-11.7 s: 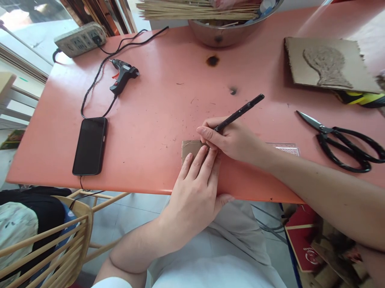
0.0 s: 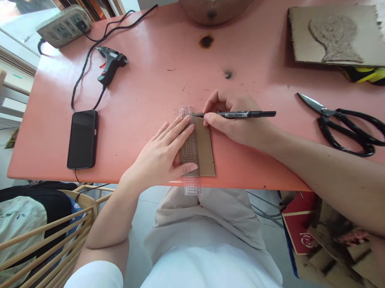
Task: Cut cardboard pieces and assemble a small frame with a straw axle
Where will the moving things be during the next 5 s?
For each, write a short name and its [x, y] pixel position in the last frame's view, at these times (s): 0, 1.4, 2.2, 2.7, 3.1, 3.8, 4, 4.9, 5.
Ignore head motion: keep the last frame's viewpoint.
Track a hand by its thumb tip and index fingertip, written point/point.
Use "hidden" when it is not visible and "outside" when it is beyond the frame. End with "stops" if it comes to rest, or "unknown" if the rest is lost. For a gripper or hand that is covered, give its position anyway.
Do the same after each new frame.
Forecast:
black marker pen: [238, 114] [249, 181] [253, 186] hidden [279, 156] [248, 137] stops
clear plastic ruler: [189, 150] [190, 150] [190, 149] [190, 150] [167, 148] [156, 150] stops
small rectangular cardboard piece: [198, 145] [198, 145] [198, 145] [198, 145] [198, 145] [197, 144] [196, 144] [208, 60] [210, 63]
black-handled scissors: [340, 123] [340, 123] [340, 123] [340, 123] [340, 123] [342, 120] [346, 119] hidden hidden
left hand: [192, 164]/[193, 126] [188, 162]/[195, 125] [190, 162]/[194, 125] [192, 163]/[193, 125] [170, 161]/[167, 122] [193, 146]/[210, 115] [195, 149]/[216, 119] [184, 68]/[181, 79] [189, 75]/[188, 81]
right hand: [202, 118]/[206, 116] [211, 167]/[214, 168] [212, 171]/[215, 171] [243, 145]/[242, 140] [254, 143]/[238, 136] [318, 130]/[330, 109] unknown

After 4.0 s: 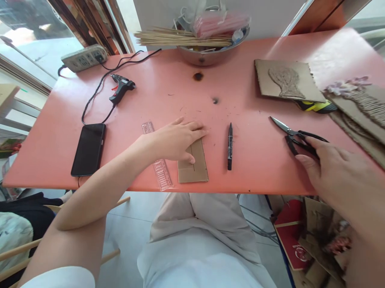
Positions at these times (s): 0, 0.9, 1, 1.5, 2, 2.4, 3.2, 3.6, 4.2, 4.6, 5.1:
small rectangular cardboard piece: [192, 155] [200, 92] [202, 94] [200, 91] [164, 69] [176, 82] [173, 71] [169, 66] [171, 68] stops
black-handled scissors: [300, 137] [315, 121] [281, 106] [228, 71] [216, 116] [215, 108] [214, 121] [212, 122] [215, 122] [214, 121] [215, 125]
left hand: [191, 159]/[208, 134] [182, 95]/[180, 103] [186, 100]/[185, 105] [205, 108]/[198, 114] [178, 95]/[168, 91] [197, 102]/[183, 111] [198, 103]/[182, 108] [195, 102]/[182, 108] [198, 93]/[183, 118] [194, 92]/[186, 120] [196, 93]/[190, 123]

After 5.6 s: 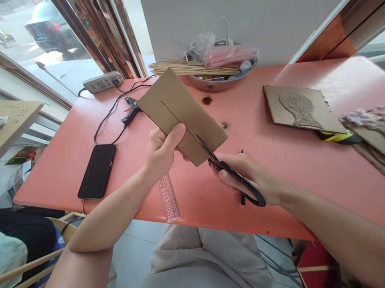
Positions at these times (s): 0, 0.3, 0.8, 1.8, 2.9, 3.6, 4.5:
small rectangular cardboard piece: [182, 117] [182, 114] [188, 121] [180, 113] [186, 120] [191, 123] [194, 131]
left hand: [190, 119]/[180, 147] [193, 122]/[179, 155] [191, 117]/[181, 146] [193, 118]/[175, 151] [200, 128]/[188, 156] [201, 133]/[192, 160] [198, 127]/[181, 155]
right hand: [214, 170]/[227, 176] [214, 168]/[229, 174] [219, 166]/[225, 174] [206, 167]/[230, 174] [204, 174]/[225, 178] stops

